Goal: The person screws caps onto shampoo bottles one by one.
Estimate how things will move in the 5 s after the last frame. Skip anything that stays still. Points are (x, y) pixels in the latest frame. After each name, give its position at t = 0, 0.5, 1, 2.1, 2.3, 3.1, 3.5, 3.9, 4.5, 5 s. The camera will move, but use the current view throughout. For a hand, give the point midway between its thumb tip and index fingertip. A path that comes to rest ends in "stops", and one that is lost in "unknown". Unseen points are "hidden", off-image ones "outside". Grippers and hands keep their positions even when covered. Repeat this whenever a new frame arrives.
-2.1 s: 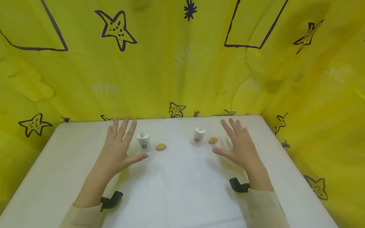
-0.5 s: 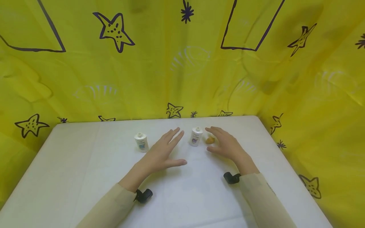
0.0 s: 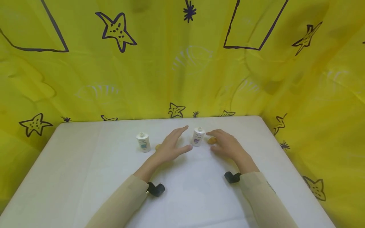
white shampoo bottle with purple label: (198, 137) (198, 137) (198, 137) (187, 145) (185, 146) (181, 155) stops
golden oval cap: (212, 141) (212, 141) (211, 141) (204, 135) (201, 134) (192, 145) (190, 148) stops
left hand: (193, 136) (198, 134) (202, 135) (193, 141) (190, 143) (188, 153) stops
right hand: (212, 141) (212, 143) (211, 142) (206, 136) (205, 135) (195, 146) (193, 149) stops

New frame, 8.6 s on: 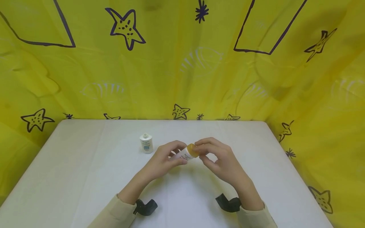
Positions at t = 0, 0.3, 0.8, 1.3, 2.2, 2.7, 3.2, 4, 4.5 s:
white shampoo bottle with purple label: (183, 156) (183, 156) (184, 157) (183, 157) (182, 161) (184, 164) (184, 161) (184, 159) (184, 157)
golden oval cap: (193, 150) (193, 151) (194, 153) (193, 152) (193, 154) (195, 159) (196, 156) (196, 154) (195, 152)
left hand: (191, 156) (191, 156) (192, 158) (191, 157) (192, 159) (194, 163) (194, 160) (194, 159) (193, 158)
right hand: (200, 154) (197, 156) (197, 157) (197, 155) (196, 158) (197, 163) (197, 160) (197, 155) (195, 153)

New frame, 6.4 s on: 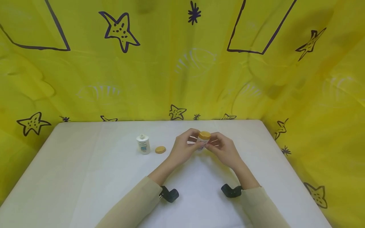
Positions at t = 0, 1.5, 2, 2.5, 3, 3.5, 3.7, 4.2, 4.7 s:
white shampoo bottle with teal label: (144, 144) (144, 144) (144, 144) (144, 144) (143, 145) (145, 146) (147, 148) (152, 151) (154, 157)
golden oval cap: (160, 149) (160, 149) (160, 149) (160, 149) (159, 150) (162, 150) (165, 149) (172, 144) (170, 144)
left hand: (206, 139) (167, 138) (132, 137) (138, 139) (143, 144) (148, 145) (150, 145) (156, 148) (160, 156)
right hand: (209, 142) (203, 145) (169, 153) (159, 150) (159, 151) (163, 150) (167, 149) (175, 144) (174, 145)

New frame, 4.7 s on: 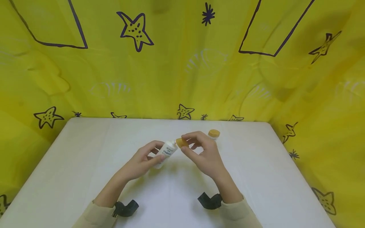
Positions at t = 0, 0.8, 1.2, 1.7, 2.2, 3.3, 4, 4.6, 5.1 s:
golden oval cap: (181, 142) (178, 146) (178, 147) (176, 146) (177, 148) (176, 147) (178, 149) (180, 150) (177, 147)
right hand: (184, 144) (181, 148) stops

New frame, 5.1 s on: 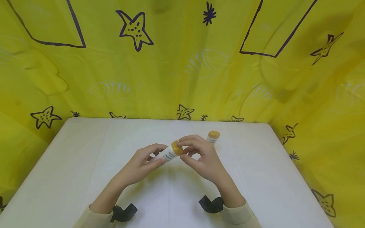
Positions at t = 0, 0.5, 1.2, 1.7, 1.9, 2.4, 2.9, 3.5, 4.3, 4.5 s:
white shampoo bottle with teal label: (165, 156) (166, 158) (166, 158) (166, 157) (166, 158) (166, 169) (166, 166) (167, 162) (168, 159) (168, 158)
golden oval cap: (177, 148) (178, 151) (178, 150) (179, 149) (178, 151) (179, 159) (180, 158) (181, 155) (179, 152) (180, 152)
left hand: (170, 156) (171, 158) (172, 158) (171, 156) (171, 159) (172, 167) (174, 167) (175, 162) (174, 159) (174, 158)
right hand: (182, 151) (180, 152) (182, 152) (180, 150) (180, 154) (181, 162) (181, 162) (180, 156) (180, 153) (180, 153)

